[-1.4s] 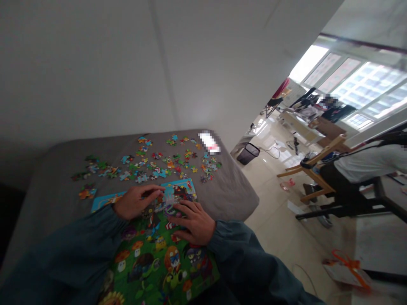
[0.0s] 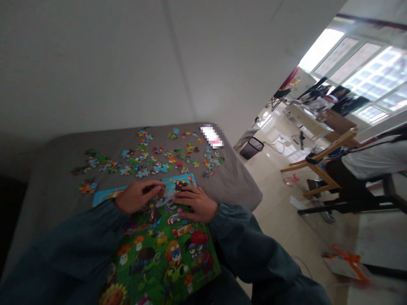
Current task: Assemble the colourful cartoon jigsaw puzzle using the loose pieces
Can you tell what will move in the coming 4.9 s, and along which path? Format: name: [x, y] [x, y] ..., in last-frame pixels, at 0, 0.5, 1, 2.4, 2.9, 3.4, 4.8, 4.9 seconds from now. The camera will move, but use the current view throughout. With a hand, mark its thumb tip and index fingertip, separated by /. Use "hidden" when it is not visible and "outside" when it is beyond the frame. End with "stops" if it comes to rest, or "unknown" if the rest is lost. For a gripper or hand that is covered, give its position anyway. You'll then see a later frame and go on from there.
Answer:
red jigsaw piece: [162, 187] [162, 187] [162, 188] [143, 175] [53, 169] [91, 162] [129, 166] [130, 167]
left hand: [164, 188]/[166, 187] [164, 188]/[166, 186] [164, 188]/[166, 187] [143, 173]/[144, 173] [43, 156]/[40, 150] [86, 161]/[85, 160] [127, 166]/[127, 169] [128, 167]/[129, 170]
right hand: [177, 217]/[172, 202] [179, 213]/[172, 201] [179, 214]/[173, 200] [183, 169]/[182, 166] [176, 171]/[177, 164] [178, 171]/[173, 157] [148, 150]/[150, 144] [148, 151]/[149, 146]

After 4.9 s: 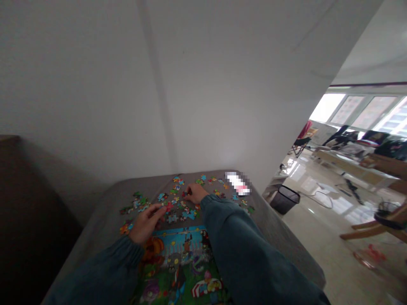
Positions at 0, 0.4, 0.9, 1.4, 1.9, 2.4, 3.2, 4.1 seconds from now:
red jigsaw piece: [168, 207] [176, 211] [184, 219] [183, 220] [184, 221] [182, 220] stops
red and purple jigsaw piece: [186, 193] [193, 202] [189, 214] [189, 219] [188, 221] [188, 220] [188, 217] [186, 225]
left hand: [168, 206]/[165, 210] [177, 212]/[173, 215] [188, 219]/[183, 220] [186, 219]/[177, 229] [187, 219]/[181, 220] [186, 216]/[180, 218] [184, 214]/[182, 216] [185, 213]/[182, 208]
right hand: [181, 193]/[182, 189] [186, 208]/[191, 201] [187, 221]/[186, 212] [183, 231]/[184, 222] [180, 236]/[181, 227] [185, 225]/[188, 224] [187, 221]/[191, 221] [184, 228]/[181, 226]

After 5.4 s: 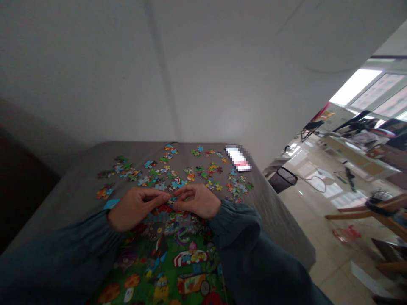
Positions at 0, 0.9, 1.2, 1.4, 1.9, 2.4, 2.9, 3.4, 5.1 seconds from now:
red jigsaw piece: [167, 202] [165, 199] [169, 203] [169, 203] [167, 199] [165, 192] [174, 202] [170, 199] [164, 204]
red and purple jigsaw piece: [174, 201] [174, 202] [174, 201] [174, 200] [174, 200] [179, 194] [186, 194] [178, 197] [173, 200]
left hand: [173, 197]/[171, 203] [167, 200]/[169, 189] [174, 202]/[175, 194] [174, 201]/[174, 192] [175, 202]/[172, 188] [169, 188]/[161, 175] [178, 206]/[176, 189] [177, 203]/[173, 192] [174, 209]/[176, 194]
right hand: [167, 210]/[172, 198] [170, 207]/[174, 199] [168, 210]/[174, 202] [168, 210]/[174, 201] [168, 207]/[174, 199] [171, 197]/[175, 185] [183, 186]/[183, 187] [171, 194]/[178, 187] [168, 208]/[168, 198]

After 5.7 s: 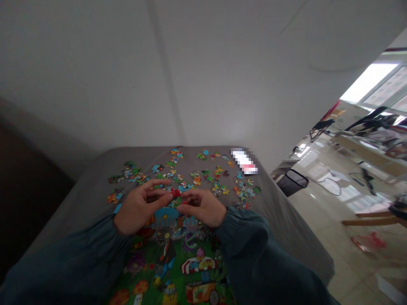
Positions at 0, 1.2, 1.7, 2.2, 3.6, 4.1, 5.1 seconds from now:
red jigsaw piece: [175, 194] [176, 201] [177, 196] [173, 205] [176, 204] [173, 201] [174, 202]
red and purple jigsaw piece: [178, 202] [184, 199] [184, 196] [182, 203] [183, 206] [182, 202] [181, 201]
left hand: [177, 196]/[172, 185] [181, 206]/[179, 198] [178, 195]/[175, 192] [175, 196]/[179, 189] [179, 203]/[177, 200] [177, 203]/[175, 203] [175, 203]/[175, 189]
right hand: [173, 213]/[178, 204] [171, 207]/[177, 212] [173, 206]/[175, 206] [171, 218]/[172, 214] [175, 215]/[180, 219] [174, 210]/[179, 209] [179, 204]/[183, 209]

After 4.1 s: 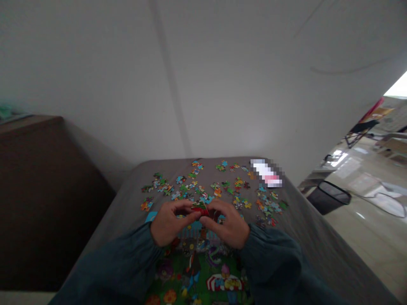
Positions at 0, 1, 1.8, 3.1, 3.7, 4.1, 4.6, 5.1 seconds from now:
red jigsaw piece: [198, 210] [199, 211] [199, 210] [194, 200] [207, 221] [208, 223] stops
red and purple jigsaw piece: [206, 212] [206, 211] [206, 211] [199, 205] [210, 227] [210, 229] stops
red and green jigsaw piece: hidden hidden hidden [228, 173] [211, 206] [213, 211] [214, 210] [207, 217]
left hand: [202, 213]/[200, 213] [200, 213]/[199, 199] [198, 214]/[196, 202] [194, 201]/[193, 194] [210, 221]/[209, 219] [211, 222]/[210, 221] [210, 224]/[210, 208] [211, 226]/[210, 203]
right hand: [200, 220]/[203, 219] [204, 214]/[208, 220] [203, 216]/[205, 218] [224, 173]/[227, 173] [212, 209]/[211, 205] [211, 212]/[212, 200] [213, 205]/[217, 203] [207, 213]/[208, 207]

